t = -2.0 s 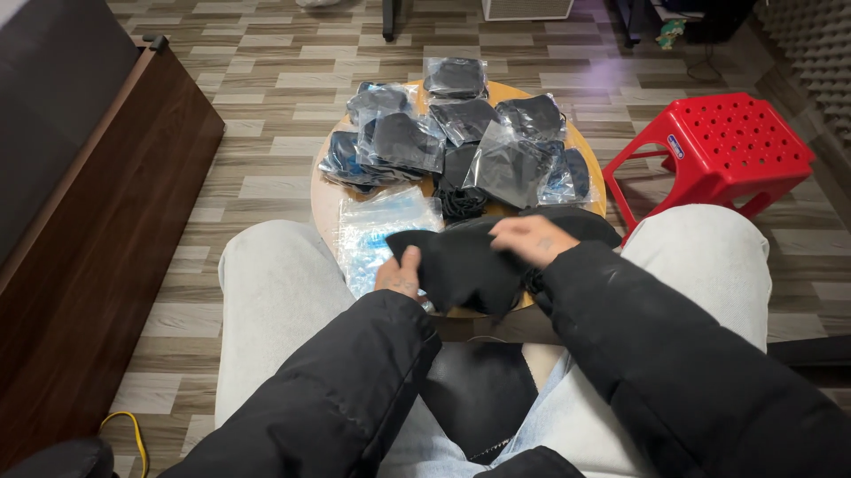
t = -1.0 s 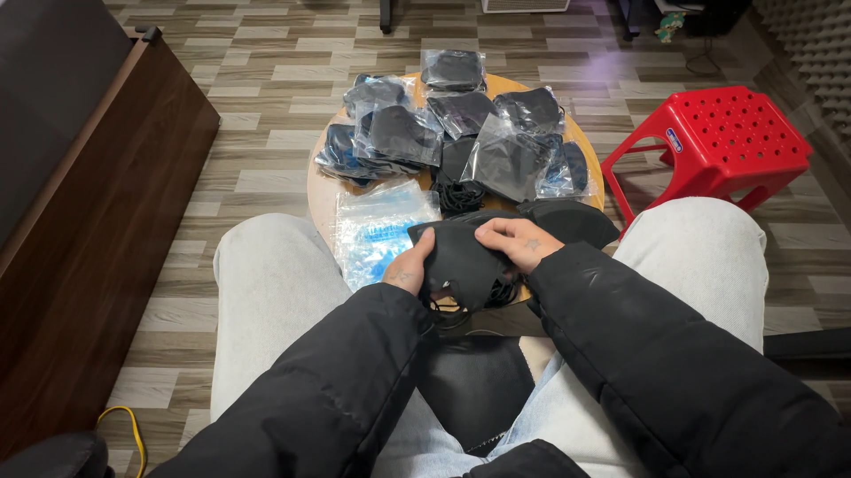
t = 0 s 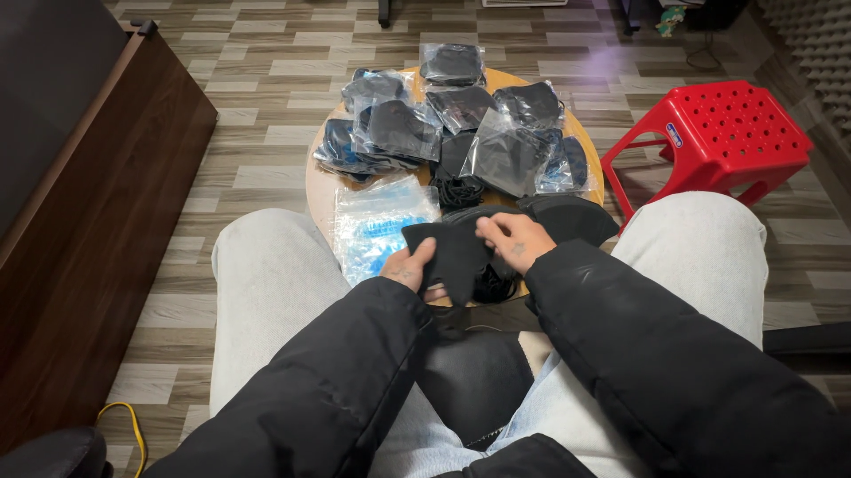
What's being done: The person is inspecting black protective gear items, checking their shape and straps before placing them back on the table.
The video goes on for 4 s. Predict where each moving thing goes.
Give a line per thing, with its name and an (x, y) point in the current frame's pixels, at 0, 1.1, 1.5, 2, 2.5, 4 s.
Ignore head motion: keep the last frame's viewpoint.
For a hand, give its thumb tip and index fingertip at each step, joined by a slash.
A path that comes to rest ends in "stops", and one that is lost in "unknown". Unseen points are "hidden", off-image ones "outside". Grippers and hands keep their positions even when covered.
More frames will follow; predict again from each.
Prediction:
stack of black face masks: (448, 255) (438, 258) (414, 248) (438, 254) (456, 255) (439, 259)
black face mask: hidden (485, 230) (494, 244) (460, 257) hidden hidden
left hand: (435, 238)/(428, 249) (425, 240)/(413, 249) (402, 233)/(394, 242) (439, 230)/(435, 239) (438, 222)/(431, 241) (427, 238)/(413, 248)
right hand: (479, 223)/(482, 238) (510, 215)/(512, 206) (514, 212)/(510, 213) (478, 238)/(484, 232) (473, 226)/(474, 227) (500, 260)/(498, 251)

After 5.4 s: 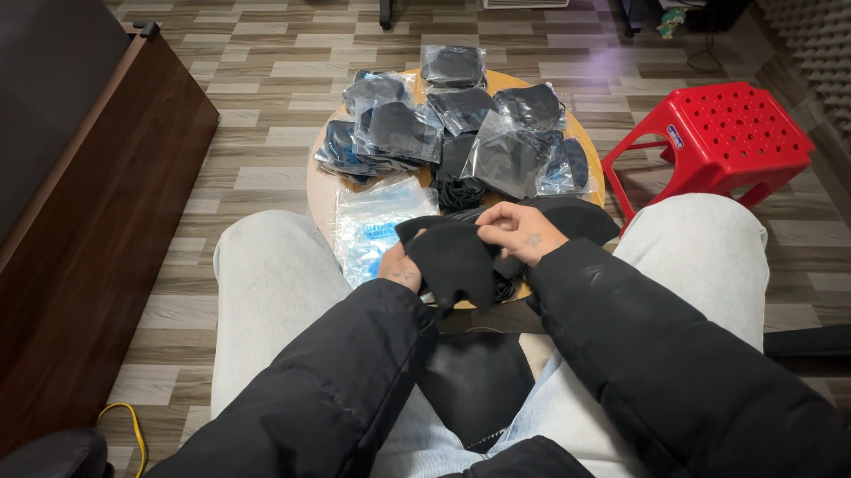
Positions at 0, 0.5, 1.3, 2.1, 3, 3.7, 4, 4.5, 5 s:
stack of black face masks: (428, 246) (453, 254) (460, 246) (442, 254) (443, 256) (411, 242) (436, 245) (459, 249) (469, 249)
black face mask: hidden hidden hidden hidden (489, 237) (494, 245) (463, 254) hidden hidden
left hand: (422, 228)/(414, 236) (435, 224)/(441, 237) (407, 203)/(426, 199) (426, 241)/(416, 248) (434, 239)/(420, 246) (400, 231)/(388, 239) (440, 237)/(431, 232) (436, 198)/(433, 231) (419, 207)/(432, 199)
right hand: (481, 234)/(480, 227) (483, 230)/(491, 232) (474, 221)/(470, 236) (486, 229)/(491, 237) (508, 230)/(517, 220) (525, 217)/(523, 214) (489, 230)/(495, 231) (487, 229)/(496, 230) (483, 218)/(479, 235)

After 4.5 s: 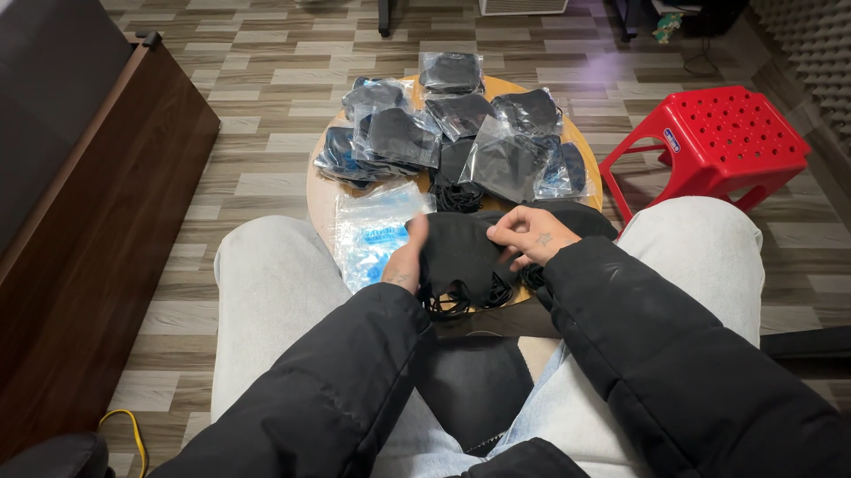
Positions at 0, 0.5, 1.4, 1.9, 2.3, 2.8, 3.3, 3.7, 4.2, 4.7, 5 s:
stack of black face masks: (459, 252) (469, 252) (430, 258) (434, 259) (434, 257) (428, 255) (441, 264) (450, 266) (460, 256) stops
black face mask: hidden hidden hidden hidden (483, 237) (500, 246) (458, 267) (462, 267) hidden hidden hidden
left hand: (436, 202)/(433, 235) (419, 211)/(431, 203) (421, 242)/(407, 245) (426, 241)/(411, 243) (428, 241)/(412, 244) (417, 240)/(407, 243) (440, 246)/(437, 246) (456, 224)/(447, 241) (430, 219)/(432, 232) (410, 206)/(436, 202) (413, 204)/(441, 206)
right hand: (487, 232)/(496, 233) (482, 221)/(479, 239) (493, 250)/(494, 249) (496, 266)/(494, 256) (507, 247)/(501, 250) (528, 226)/(522, 220) (471, 250)/(476, 242) (474, 244)/(481, 239) (474, 225)/(475, 243) (473, 223)/(467, 239) (472, 222)/(468, 238)

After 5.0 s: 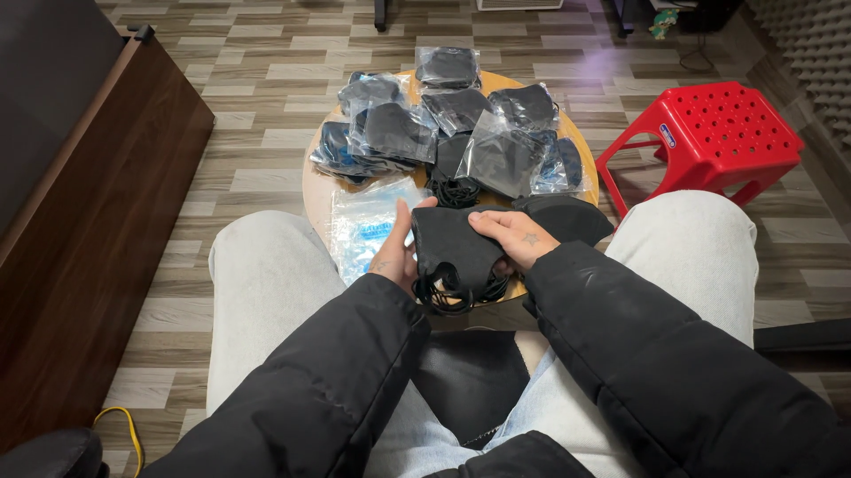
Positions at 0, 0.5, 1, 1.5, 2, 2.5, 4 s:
stack of black face masks: (456, 246) (430, 253) (437, 255) (435, 257) (411, 244) (438, 250) (454, 246)
black face mask: hidden hidden hidden (481, 236) (499, 234) (461, 251) hidden
left hand: (409, 198)/(438, 201) (418, 240)/(405, 244) (428, 241)/(409, 241) (426, 240)/(405, 241) (402, 231)/(385, 235) (445, 232)/(436, 232) (415, 204)/(430, 206)
right hand: (469, 217)/(465, 233) (483, 233)/(488, 241) (489, 259)/(488, 249) (500, 223)/(501, 209) (514, 203)/(514, 204) (472, 226)/(478, 222) (468, 217)/(462, 230)

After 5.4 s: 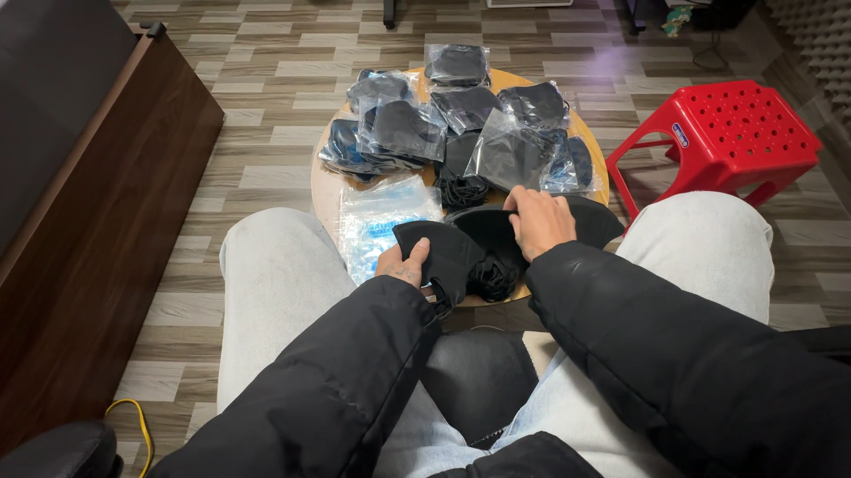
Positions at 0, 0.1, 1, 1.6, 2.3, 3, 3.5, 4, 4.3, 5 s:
stack of black face masks: (437, 254) (438, 254) (452, 255) (467, 246) (463, 250) (438, 251) (438, 251) (424, 244) (444, 255) (464, 257)
black face mask: (489, 232) (491, 232) (468, 258) hidden hidden hidden hidden hidden hidden hidden
black face mask: hidden hidden hidden hidden hidden hidden (489, 237) (505, 252) (469, 266) hidden
left hand: (435, 236)/(415, 244) (434, 234)/(413, 243) (451, 215)/(442, 240) (418, 200)/(437, 194) (456, 236)/(449, 238) (429, 233)/(404, 236) (428, 234)/(404, 237) (418, 229)/(393, 236) (439, 239)/(430, 237) (452, 206)/(442, 236)
right hand: (512, 218)/(513, 209) (513, 214)/(515, 207) (481, 235)/(490, 230) (477, 216)/(472, 231) (474, 214)/(474, 230) (497, 256)/(497, 248) (508, 229)/(507, 218) (525, 222)/(520, 218) (482, 240)/(485, 231) (490, 230)/(495, 226)

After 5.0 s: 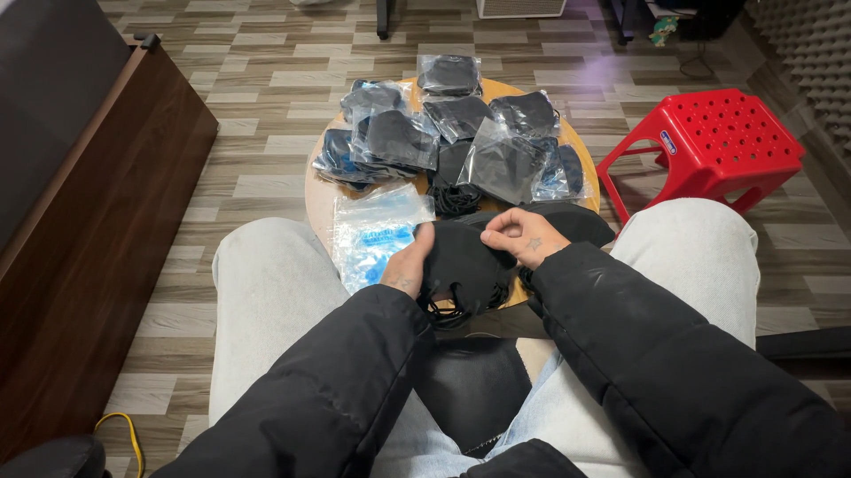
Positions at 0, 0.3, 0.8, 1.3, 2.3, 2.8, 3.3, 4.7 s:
stack of black face masks: (457, 263) (461, 257) (462, 253) (474, 244) (492, 226) (489, 226) (476, 228) (520, 199)
clear plastic bag: (378, 234) (378, 234) (378, 234) (378, 234) (394, 241) (390, 227) (405, 184) (470, 265)
left hand: (444, 213)/(436, 242) (431, 219)/(431, 231) (410, 212)/(434, 207) (446, 245)/(435, 240) (376, 258)/(360, 253) (357, 236)/(352, 233) (398, 211)/(375, 192) (478, 232)/(469, 224)
right hand: (483, 236)/(488, 233) (477, 229)/(478, 243) (474, 221)/(467, 235) (467, 221)/(474, 221) (493, 219)/(510, 217) (494, 219)/(518, 216) (466, 222)/(498, 217) (508, 206)/(505, 192)

